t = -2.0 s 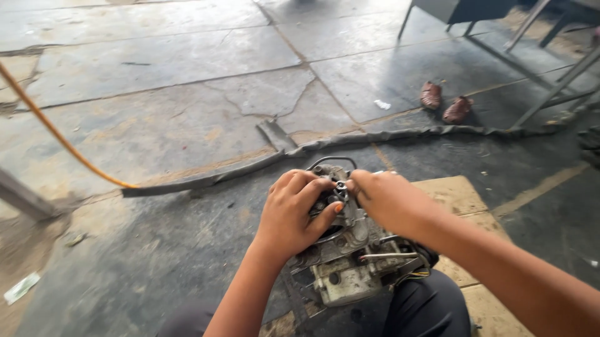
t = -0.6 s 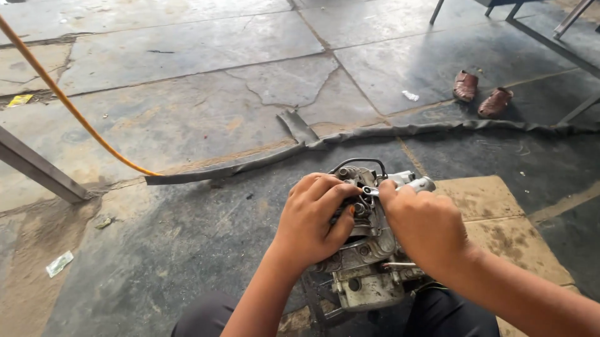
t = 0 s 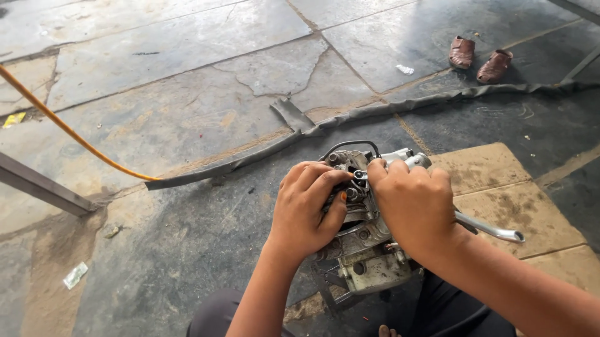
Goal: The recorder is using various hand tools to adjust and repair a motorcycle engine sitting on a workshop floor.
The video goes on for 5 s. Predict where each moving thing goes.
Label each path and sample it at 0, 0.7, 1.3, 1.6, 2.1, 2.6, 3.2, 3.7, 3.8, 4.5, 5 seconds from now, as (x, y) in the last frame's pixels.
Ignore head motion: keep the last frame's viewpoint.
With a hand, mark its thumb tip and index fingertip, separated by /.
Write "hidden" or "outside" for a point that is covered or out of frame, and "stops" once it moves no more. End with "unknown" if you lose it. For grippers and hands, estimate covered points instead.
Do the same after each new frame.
silver ring spanner: (434, 206) (435, 196) (422, 164) (428, 186) (417, 163) (422, 178) (449, 185) (429, 181) (431, 189) (404, 228) (401, 220)
right hand: (386, 173)/(388, 170) (372, 186)/(390, 178) (377, 182)/(374, 168) (374, 187)/(371, 167) (384, 175)/(363, 165) (380, 185)/(373, 172) (397, 172)/(389, 179) (370, 185)/(360, 169) (370, 190)/(364, 170) (424, 243)/(390, 204) (407, 214)/(388, 202)

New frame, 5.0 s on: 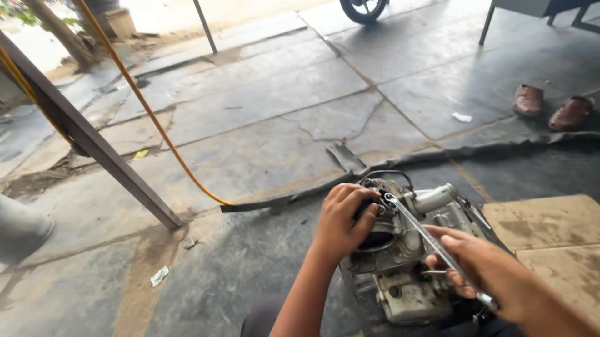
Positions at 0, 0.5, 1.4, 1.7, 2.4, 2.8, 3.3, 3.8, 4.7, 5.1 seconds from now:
silver ring spanner: (437, 247) (438, 253) (437, 253) (438, 256) (433, 256) (427, 259) (430, 265) (431, 268) (432, 264) (438, 259)
left hand: (370, 207)/(371, 195) (374, 211)/(375, 198) (373, 211)/(374, 200) (373, 212)/(374, 201) (372, 213)/(375, 203) (370, 212)/(373, 202) (371, 215)/(372, 205) (374, 214)/(375, 204) stops
right hand: (441, 239)/(425, 231) (442, 241)/(424, 234) (457, 233)/(426, 229) (452, 252)/(428, 264) (448, 264)/(460, 282) (436, 271)/(451, 287) (439, 277)/(452, 296) (445, 279)/(449, 295) (443, 280)/(434, 270) (440, 264)/(433, 281)

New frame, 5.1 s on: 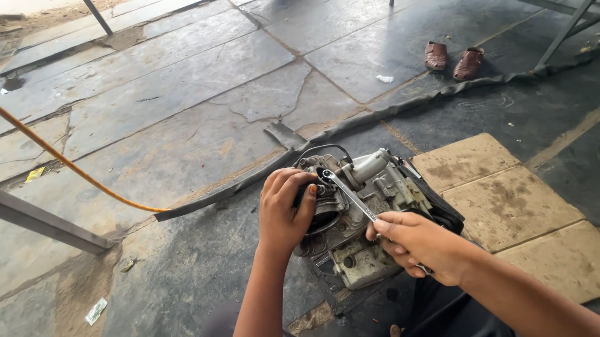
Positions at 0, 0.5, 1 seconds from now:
silver ring spanner: (375, 220) (376, 222) (377, 198)
right hand: (377, 224)/(373, 241) (384, 251)/(383, 244) (405, 226)/(404, 219)

